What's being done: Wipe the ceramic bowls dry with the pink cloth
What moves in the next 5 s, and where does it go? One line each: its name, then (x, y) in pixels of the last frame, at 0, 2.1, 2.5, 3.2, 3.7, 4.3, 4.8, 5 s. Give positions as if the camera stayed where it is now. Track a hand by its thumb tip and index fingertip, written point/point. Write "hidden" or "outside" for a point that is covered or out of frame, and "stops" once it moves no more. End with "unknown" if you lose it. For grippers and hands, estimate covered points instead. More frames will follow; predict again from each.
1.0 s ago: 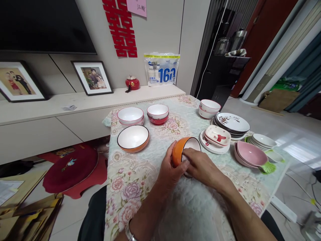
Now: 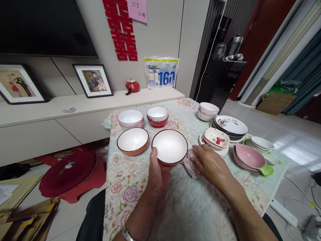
orange bowl with white interior: (170, 147) (197, 122) stops
orange bowl with white interior: (133, 141) (130, 140) (166, 132) (167, 142) (176, 146) (183, 150) (176, 147) (174, 149)
pink cloth: (191, 164) (194, 156) (194, 156) (188, 162) (196, 144) (182, 156) (177, 163) (179, 161)
left hand: (156, 145)/(163, 139) (166, 152)/(167, 147) (167, 150)/(169, 148) (165, 146)/(158, 140) (174, 149)/(167, 139) (182, 156)/(172, 141) (168, 148)/(166, 140) (166, 146)/(167, 140)
right hand: (197, 154)/(195, 151) (145, 148)/(143, 152) (177, 147)/(174, 150) (194, 163)/(188, 157) (201, 150)/(194, 141) (183, 162)/(178, 161) (178, 170)/(177, 171) unknown

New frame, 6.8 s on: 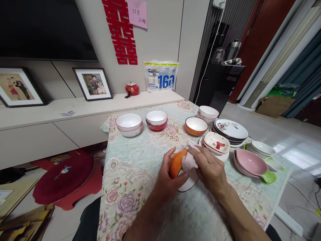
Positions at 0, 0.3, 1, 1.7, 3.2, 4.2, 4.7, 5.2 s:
orange bowl with white interior: (184, 169) (181, 166) (183, 163) (170, 155) (180, 160) (177, 158) (175, 157) (183, 162)
pink cloth: (190, 159) (196, 152) (199, 156) (191, 153) (179, 173) (172, 167) (177, 175) (204, 166)
left hand: (188, 173)/(176, 149) (186, 169)/(171, 146) (188, 173)/(173, 146) (158, 151)/(163, 143) (173, 158)/(172, 148) unknown
right hand: (199, 158)/(188, 149) (196, 155)/(190, 145) (201, 157)/(195, 145) (187, 155)/(191, 160) (179, 168)/(178, 167) (175, 184)/(161, 173) (183, 177)/(171, 175) (201, 158)/(194, 150)

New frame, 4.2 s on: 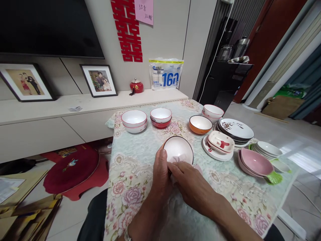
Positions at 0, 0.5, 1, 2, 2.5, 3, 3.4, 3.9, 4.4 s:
orange bowl with white interior: (181, 155) (180, 154) (188, 159) (181, 160) (185, 157) (187, 158) (183, 156) (193, 164) (188, 172)
pink cloth: (177, 163) (182, 171) (209, 163) (182, 147) (193, 149) (193, 149) (191, 145) (207, 156) (192, 161)
right hand: (180, 180)/(165, 168) (187, 173)/(176, 171) (207, 155)/(199, 148) (182, 167)/(176, 154) (193, 152)/(189, 140) (196, 149)/(191, 137) (188, 157)/(185, 142) (205, 142)/(195, 142) (193, 157)/(186, 149)

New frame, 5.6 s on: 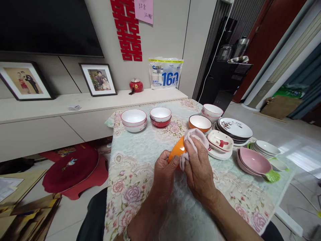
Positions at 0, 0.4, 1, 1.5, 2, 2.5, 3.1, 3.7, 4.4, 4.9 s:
orange bowl with white interior: (181, 151) (189, 159) (196, 167) (192, 166) (177, 162) (189, 160) (193, 166) (180, 159) (199, 166) (193, 172)
pink cloth: (194, 141) (204, 158) (223, 174) (213, 143) (193, 148) (205, 160) (211, 161) (184, 148) (199, 160) (210, 169)
left hand: (180, 156)/(176, 161) (178, 157)/(174, 165) (188, 166)/(183, 168) (187, 164)/(179, 168) (187, 163)/(181, 165) (184, 160)/(177, 164) (188, 167)/(180, 169) (184, 160)/(179, 162) (187, 166)/(184, 167) (195, 174)/(186, 175)
right hand: (187, 159)/(185, 140) (202, 143)/(194, 135) (207, 146)/(203, 150) (219, 140)/(216, 133) (186, 164)/(182, 154) (205, 140)/(197, 142) (206, 141)/(198, 144) (190, 158)/(184, 144) unknown

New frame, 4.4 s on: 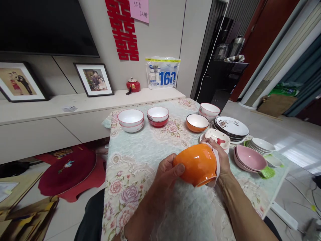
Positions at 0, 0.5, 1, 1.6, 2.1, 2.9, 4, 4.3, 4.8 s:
orange bowl with white interior: (196, 165) (191, 171) (190, 166) (178, 157) (175, 151) (176, 150) (183, 155) (177, 160) (191, 161)
pink cloth: (196, 159) (206, 168) (203, 160) (182, 148) (190, 148) (186, 147) (197, 159) (180, 150) (210, 164)
left hand: (184, 165)/(181, 166) (192, 173)/(184, 173) (191, 171)/(183, 171) (180, 159)/(177, 159) (171, 152)/(172, 148) (174, 154)/(175, 152) (180, 158)/(176, 160) (184, 162)/(179, 163) (180, 163)/(179, 161)

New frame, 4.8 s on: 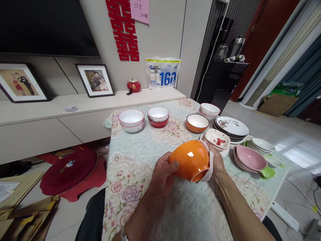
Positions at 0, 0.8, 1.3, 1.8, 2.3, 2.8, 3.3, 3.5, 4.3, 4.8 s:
orange bowl with white interior: (190, 161) (186, 170) (191, 165) (178, 161) (181, 154) (188, 159) (180, 163) (188, 167) (193, 169) (180, 169)
pink cloth: (210, 163) (197, 169) (210, 164) (181, 152) (193, 160) (204, 163) (185, 155) (202, 166) (213, 171) (181, 161)
left hand: (179, 163)/(179, 161) (191, 171)/(183, 172) (186, 167)/(180, 168) (183, 162)/(179, 163) (177, 157)/(176, 157) (182, 163)/(177, 164) (185, 164)/(179, 165) (189, 168)/(181, 169) (188, 168)/(183, 168) (195, 175)/(188, 173)
right hand: (204, 139)/(201, 146) (191, 151)/(187, 151) (203, 137)/(195, 143) (187, 155)/(180, 146) (196, 145)/(189, 138) (202, 139)/(192, 139) (189, 154)/(182, 144) (198, 144)/(190, 142) (201, 142)/(196, 143) (185, 158)/(178, 154)

